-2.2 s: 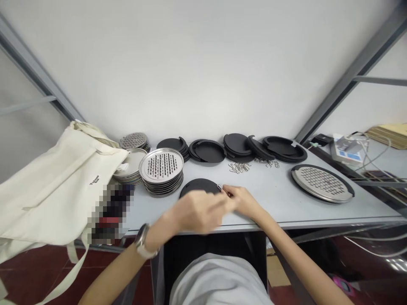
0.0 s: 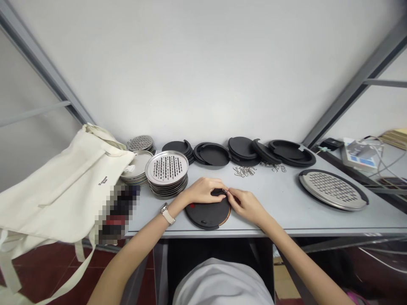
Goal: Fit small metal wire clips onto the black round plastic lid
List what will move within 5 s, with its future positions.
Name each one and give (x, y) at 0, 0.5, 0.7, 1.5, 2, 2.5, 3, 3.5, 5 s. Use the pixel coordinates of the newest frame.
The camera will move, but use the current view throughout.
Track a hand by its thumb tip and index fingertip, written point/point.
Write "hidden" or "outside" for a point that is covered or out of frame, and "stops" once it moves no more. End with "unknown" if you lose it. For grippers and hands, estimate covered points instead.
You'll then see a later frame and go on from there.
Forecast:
small metal wire clip: (226, 191) (226, 191) (226, 190) (231, 185) (225, 189) stops
right hand: (228, 195)/(229, 202) (229, 194)/(231, 202) (229, 194)/(231, 202) (234, 188)/(236, 195) (228, 193)/(227, 199) (228, 193)/(230, 202) (228, 193)/(229, 201) (228, 193)/(230, 201) (228, 194)/(232, 202)

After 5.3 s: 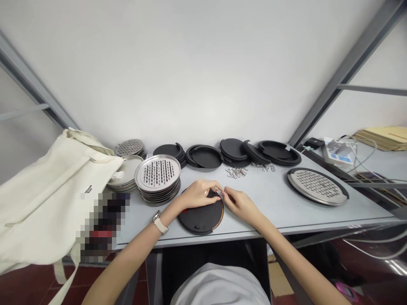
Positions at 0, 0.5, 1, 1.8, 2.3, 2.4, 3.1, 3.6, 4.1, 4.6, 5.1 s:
left hand: (219, 199)/(223, 192) (217, 195)/(223, 189) (215, 191)/(220, 190) (212, 192)/(218, 193) (216, 198)/(220, 192) (216, 199)/(220, 192) (215, 199)/(221, 190) (215, 200)/(220, 190) (215, 199)/(220, 190) (215, 198)/(222, 190) (216, 198)/(218, 184)

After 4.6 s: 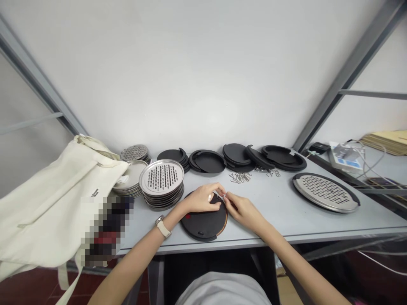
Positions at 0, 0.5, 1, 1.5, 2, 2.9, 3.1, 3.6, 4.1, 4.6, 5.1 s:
left hand: (219, 203)/(226, 194) (220, 203)/(222, 188) (221, 201)/(218, 195) (221, 201)/(221, 195) (220, 202)/(226, 189) (218, 201)/(226, 189) (219, 200)/(221, 192) (221, 204)/(217, 203) (221, 204)/(218, 198) stops
right hand: (226, 200)/(229, 207) (225, 201)/(229, 208) (225, 200)/(229, 208) (225, 200)/(227, 207) (225, 201)/(227, 208) (229, 196)/(232, 204) (231, 193)/(235, 201) (226, 197)/(232, 204) stops

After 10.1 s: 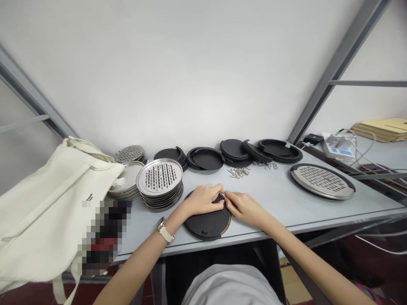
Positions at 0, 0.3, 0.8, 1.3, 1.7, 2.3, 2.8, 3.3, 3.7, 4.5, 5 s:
black round plastic lid with red dot: (207, 215) (207, 216) (207, 215) (207, 215) (208, 215) (208, 212) (214, 205) (215, 203) (215, 203) (214, 205) (218, 205)
small metal wire clip: (223, 195) (223, 195) (223, 195) (223, 195) (224, 194) (225, 193) (225, 185) (220, 180) (221, 181) stops
left hand: (221, 203)/(220, 198) (222, 203)/(220, 199) (222, 203)/(220, 198) (222, 203)/(220, 198) (222, 203)/(220, 199) (223, 197)/(224, 191) (222, 187)/(220, 177) (225, 193)/(218, 178) (226, 198)/(222, 181) (223, 201)/(224, 181) (227, 199)/(225, 183)
right hand: (227, 201)/(226, 204) (226, 200)/(226, 204) (226, 200)/(227, 204) (226, 199)/(229, 205) (226, 197)/(230, 204) (228, 192)/(234, 200) (228, 185)/(233, 192) (222, 177)/(231, 185) (224, 180)/(233, 188) (224, 183)/(232, 191) (226, 181)/(234, 188)

